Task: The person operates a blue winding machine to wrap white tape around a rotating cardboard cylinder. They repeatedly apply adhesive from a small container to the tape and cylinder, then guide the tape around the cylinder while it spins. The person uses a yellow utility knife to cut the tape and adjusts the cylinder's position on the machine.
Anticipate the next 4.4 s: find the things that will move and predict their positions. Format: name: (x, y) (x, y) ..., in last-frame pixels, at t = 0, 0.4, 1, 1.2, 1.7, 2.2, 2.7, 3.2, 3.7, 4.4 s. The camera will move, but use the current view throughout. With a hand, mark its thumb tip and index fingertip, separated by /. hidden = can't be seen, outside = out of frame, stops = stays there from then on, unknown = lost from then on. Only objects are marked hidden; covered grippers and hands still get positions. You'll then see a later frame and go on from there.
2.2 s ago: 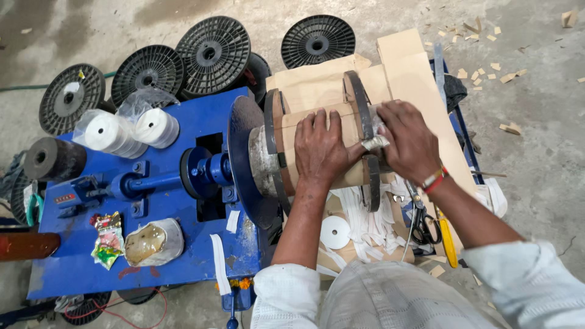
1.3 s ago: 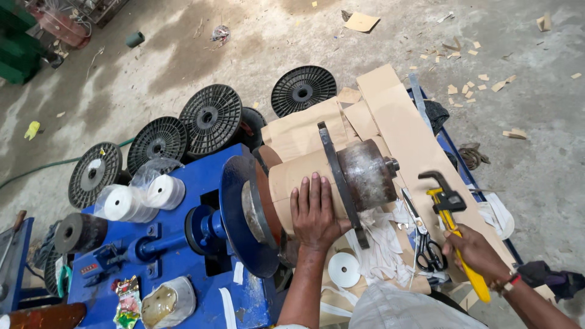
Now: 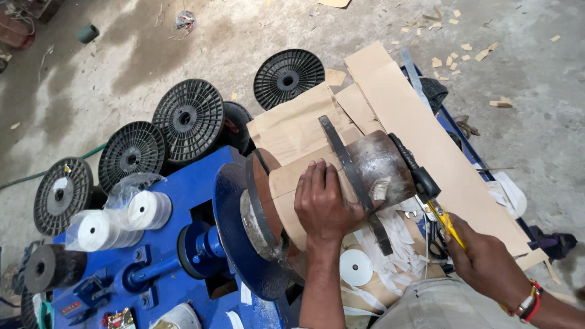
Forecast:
yellow-handled pipe wrench: (433, 203) (415, 197) (475, 176) (464, 180) (407, 201) stops
paper-wrapped winding cylinder with brown flanges: (313, 194) (307, 195) (306, 196) (305, 194) (301, 207) (301, 200) (303, 205) (288, 206) stops
long brown paper strip: (434, 151) (434, 151) (434, 151) (434, 151) (434, 151) (461, 136) (496, 128) (513, 230) outside outside
small white cloth scrap: hidden hidden hidden hidden hidden hidden (493, 155) outside hidden hidden
left hand: (345, 193)/(328, 164) (379, 189)/(326, 168) (367, 186)/(329, 166) (368, 186)/(329, 168) (370, 185)/(328, 173) (369, 182)/(331, 169) (372, 187)/(334, 173) (373, 292)/(350, 246) outside outside
right hand: (444, 240)/(445, 212) (412, 216)/(415, 213) (458, 202)/(454, 217) (464, 206)/(470, 205) (422, 197)/(432, 183) (448, 180)/(467, 166) (497, 173)/(499, 162) (558, 207)/(553, 203) outside outside

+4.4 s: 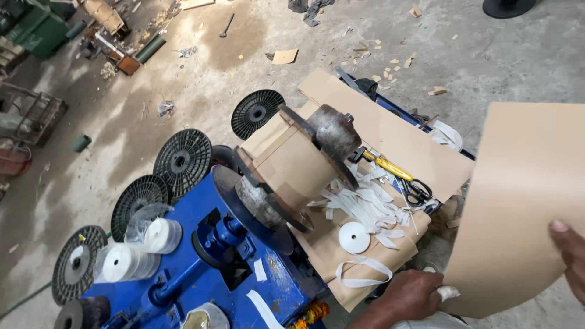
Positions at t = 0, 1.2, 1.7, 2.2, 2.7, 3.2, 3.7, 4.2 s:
paper-wrapped winding cylinder with brown flanges: (292, 164) (330, 153) (334, 160) (338, 158) (348, 155) (352, 158) (349, 159) (351, 163)
long brown paper strip: (521, 201) (368, 208) (339, 210) (331, 153) (338, 142) (341, 137) (335, 134) (332, 153)
left hand: (444, 296)/(442, 289) (328, 162)/(328, 136) (329, 145)/(322, 143) (332, 142)/(321, 147) (326, 122)/(327, 124) (326, 120)/(313, 87) (317, 122)/(319, 119) (326, 142)/(325, 142)
right hand: (534, 228)/(529, 225) (392, 207)/(401, 209) (326, 178)/(337, 159) (361, 196)/(345, 197) (359, 163)/(345, 167) (345, 146)/(333, 149) (349, 154)/(335, 157) (348, 191)/(349, 185)

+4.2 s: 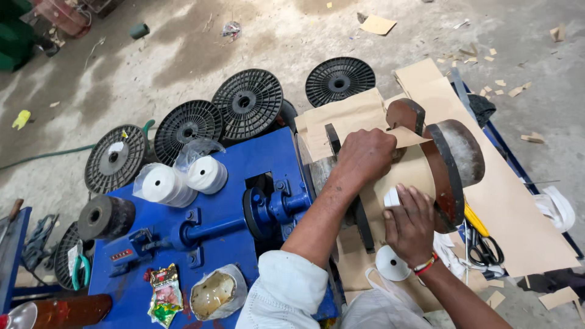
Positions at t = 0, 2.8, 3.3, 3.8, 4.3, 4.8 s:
long brown paper strip: (402, 178) hidden hidden hidden (406, 193) (404, 189)
small white cloth scrap: (391, 197) hidden hidden (263, 294) (361, 317) hidden
right hand: (388, 210)/(392, 205) (223, 306)/(228, 280) (234, 313)/(233, 281) (255, 300)/(251, 273) (357, 316)/(347, 283) (386, 207)/(384, 175)

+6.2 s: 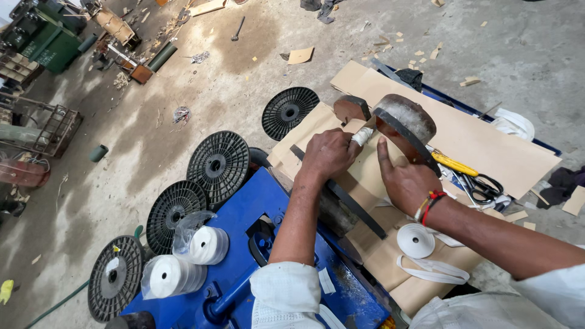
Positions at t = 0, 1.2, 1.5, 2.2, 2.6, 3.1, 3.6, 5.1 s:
paper-wrapped winding cylinder with brown flanges: (367, 164) (368, 163) (369, 166) (360, 158) (357, 159) (355, 159) (360, 162) (343, 186)
long brown paper strip: (370, 169) (372, 166) (374, 170) (364, 157) (360, 158) (359, 158) (363, 161) (343, 186)
small white cloth scrap: hidden hidden (399, 123) (388, 104) (402, 117) (401, 135) (400, 152) (377, 259)
left hand: (358, 145)/(353, 147) (362, 146)/(355, 151) (359, 153)/(353, 154) (376, 202)/(346, 169) (363, 229)/(347, 176) (364, 226)/(343, 179) (365, 218)/(353, 188) (363, 289)/(358, 275)
right hand: (396, 185)/(384, 145) (392, 206)/(372, 187) (393, 140)/(381, 123) (387, 149)/(379, 141) (390, 155)/(379, 140) (396, 158)/(384, 140) (400, 172)/(377, 154) (424, 308)/(413, 295)

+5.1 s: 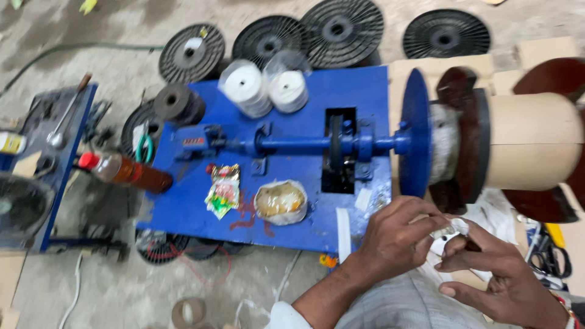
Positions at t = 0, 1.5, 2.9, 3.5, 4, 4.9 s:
white plastic glue container: (281, 202) (294, 198) (309, 205) (315, 210) (314, 208) (311, 203)
left hand: (429, 235)/(445, 222) (314, 222)/(278, 183) (316, 223)/(304, 201) (319, 230)/(303, 195) (326, 235)/(297, 188) (334, 224)/(288, 194)
right hand: (447, 289)/(445, 274) (311, 219)/(305, 190) (322, 222)/(318, 184) (324, 234)/(317, 177) (326, 244)/(313, 196) (328, 232)/(321, 215)

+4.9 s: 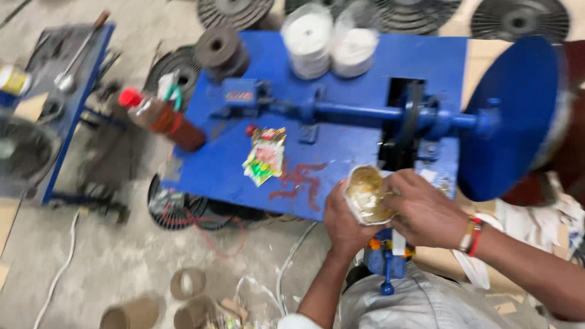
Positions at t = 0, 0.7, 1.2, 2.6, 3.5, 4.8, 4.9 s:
paper-wrapped winding cylinder with brown flanges: (574, 151) (574, 151) (567, 148) (556, 149) (566, 151) (579, 140) (569, 143)
white plastic glue container: (369, 195) (382, 197) stops
left hand: (389, 219)/(344, 182) (477, 221)/(451, 181) (534, 179)/(523, 139) (487, 204)/(479, 175) (492, 202)/(485, 172) (491, 202)/(489, 167) (494, 203)/(491, 169)
right hand: (392, 227)/(385, 207) (576, 239)/outside outside outside outside (539, 167)/(555, 140) (536, 198)/(544, 179)

